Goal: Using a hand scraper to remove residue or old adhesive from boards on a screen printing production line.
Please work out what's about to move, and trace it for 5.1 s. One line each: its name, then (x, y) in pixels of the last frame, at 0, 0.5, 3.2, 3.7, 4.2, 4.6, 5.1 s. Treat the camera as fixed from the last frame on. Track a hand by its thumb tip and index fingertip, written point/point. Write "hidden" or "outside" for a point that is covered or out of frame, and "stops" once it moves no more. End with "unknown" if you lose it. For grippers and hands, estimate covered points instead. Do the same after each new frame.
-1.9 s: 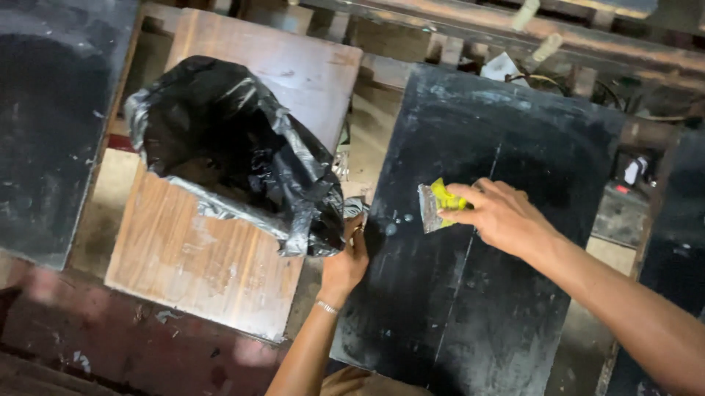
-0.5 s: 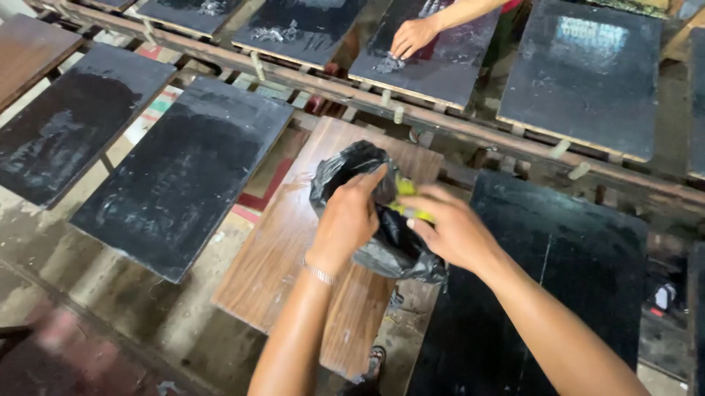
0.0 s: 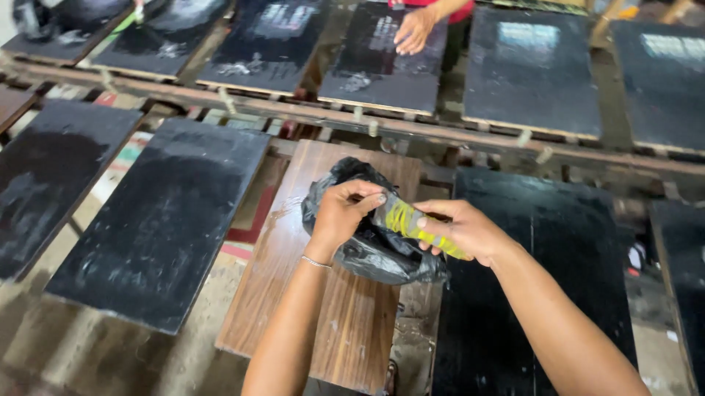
yellow-handled scraper: (413, 223) (576, 309) outside outside outside outside outside
left hand: (385, 199)/(383, 190) (365, 214)/(376, 209) unknown
right hand: (419, 223)/(413, 209) (584, 324)/(582, 298) outside outside outside outside outside

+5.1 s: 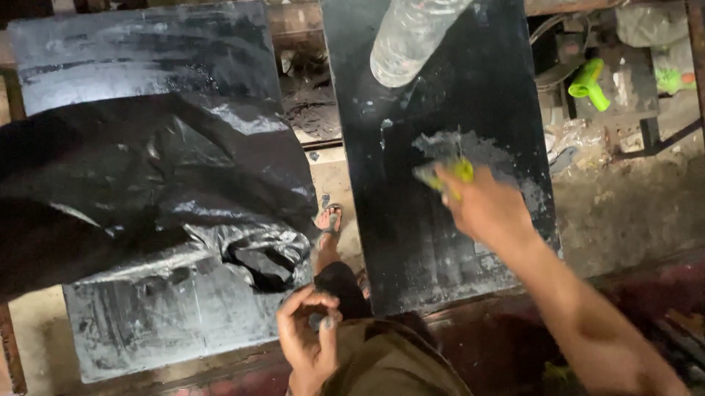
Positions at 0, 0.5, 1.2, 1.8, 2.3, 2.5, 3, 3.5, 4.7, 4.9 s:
yellow-handled scraper: (449, 176) (503, 292) (489, 175) (526, 232) (482, 157) (493, 178) (577, 263) (542, 206) (480, 135) (457, 114)
clump of grey adhesive scrapings: hidden hidden hidden hidden (448, 150) (462, 154) (453, 159) (453, 159) (448, 146) (449, 146)
left hand: (326, 318)/(311, 289) (384, 321)/(375, 291) (365, 292)/(355, 264) (402, 296)/(393, 267) (452, 179)/(445, 154) (481, 153)/(475, 139) (451, 168)/(452, 163) (398, 151)/(397, 133) (438, 179)/(407, 128) (448, 191)/(417, 133)
right hand: (455, 206)/(437, 169) (495, 315)/(495, 277) (498, 206)/(476, 168) (528, 260)/(516, 224) (496, 186)/(478, 166) (505, 205)/(500, 177) (577, 292)/(570, 259) (559, 237)/(542, 218) (505, 134)/(479, 126) (475, 103)/(454, 107)

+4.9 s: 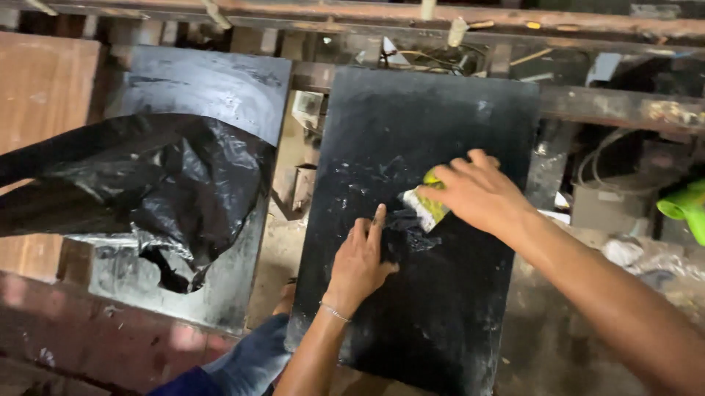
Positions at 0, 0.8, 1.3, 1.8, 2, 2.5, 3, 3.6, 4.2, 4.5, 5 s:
yellow-handled scraper: (428, 201) (425, 236) (422, 235) (226, 224) (100, 205) (191, 173) (178, 144) (423, 360) outside (438, 391) (329, 349)
black plastic bag: (154, 192) (154, 192) (154, 192) (154, 192) (154, 192) (178, 169) (144, 173) (152, 187) stops
clump of grey adhesive scrapings: (410, 228) (393, 231) (392, 226) (186, 226) (80, 206) hidden hidden hidden hidden hidden hidden
left hand: (392, 269)/(378, 206) (380, 240)/(383, 209) (382, 245)/(383, 226) (174, 249)/(171, 222) (75, 223)/(66, 201) (138, 162)/(148, 168) (127, 174)/(83, 125) (87, 220)/(94, 204) (218, 330)/(226, 303) (237, 343)/(245, 312) (216, 351)/(233, 323)
right hand: (450, 197)/(428, 194) (456, 255)/(426, 221) (438, 262)/(415, 219) (259, 245)/(207, 206) (129, 226)/(84, 192) (189, 186)/(203, 160) (194, 157)/(185, 140) (418, 389)/(431, 348) outside outside/(428, 389) (333, 383)/(331, 351)

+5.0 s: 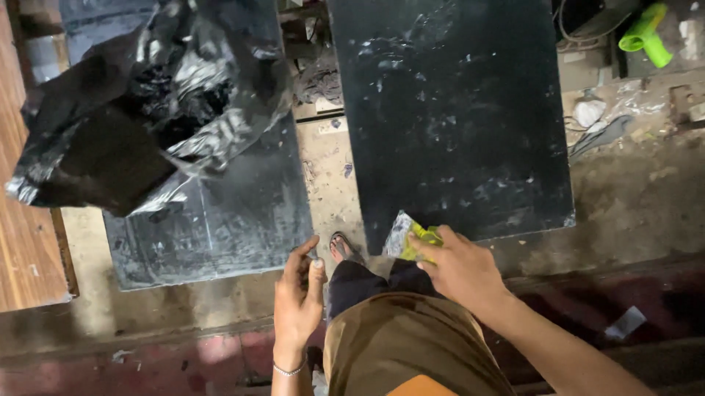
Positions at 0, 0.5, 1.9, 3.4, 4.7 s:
yellow-handled scraper: (413, 241) (401, 247) (378, 30) (126, 53) (130, 32)
left hand: (319, 263)/(317, 240) (281, 275)/(289, 252) (329, 192)/(332, 172) (70, 42)/(71, 36) (183, 130)/(185, 130)
right hand: (431, 268)/(415, 242) (392, 268)/(401, 242) (379, 54)/(378, 33) (179, 83)/(99, 11) (145, 64)/outside

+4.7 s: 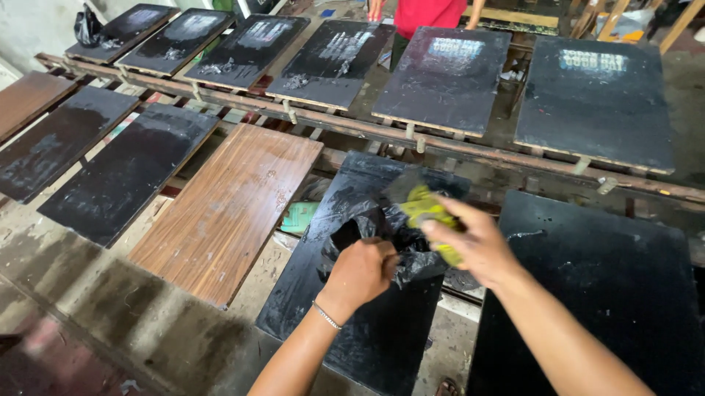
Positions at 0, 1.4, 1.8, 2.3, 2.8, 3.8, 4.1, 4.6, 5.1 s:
yellow-handled scraper: (425, 212) outside outside outside (663, 352) (572, 239) (483, 218) (435, 215) (453, 230)
left hand: (394, 259)/(392, 259) (446, 345)/(448, 335) outside outside (489, 387)/(482, 370) (552, 229)/(543, 221) (450, 211)/(450, 206) (391, 240)/(390, 239) (385, 242)/(379, 243)
right hand: (428, 229)/(433, 199) outside outside outside (674, 375)/(657, 355) (580, 266)/(569, 243) (496, 240)/(482, 221) (443, 233)/(430, 209) (460, 236)/(443, 216)

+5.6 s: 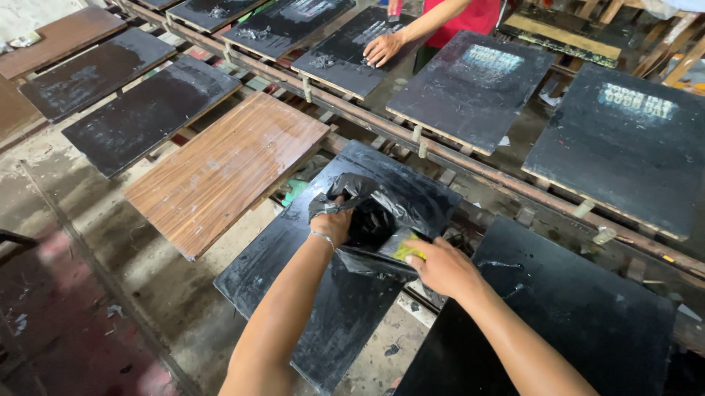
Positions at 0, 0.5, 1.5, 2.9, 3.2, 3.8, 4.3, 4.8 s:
yellow-handled scraper: (408, 249) (417, 266) outside outside outside outside outside (539, 369)
black plastic bag: (372, 225) (383, 237) (365, 233) stops
left hand: (348, 227)/(351, 205) (375, 200)/(364, 225) (417, 375)/(421, 381) (299, 339)/(312, 340) (288, 341)/(301, 339) (326, 345)/(340, 346) (340, 334)/(351, 334) (357, 327)/(368, 329)
right hand: (411, 260)/(404, 243) (420, 262)/(411, 253) outside outside/(416, 392) (461, 301)/(457, 310) outside outside (532, 387)/(536, 365)

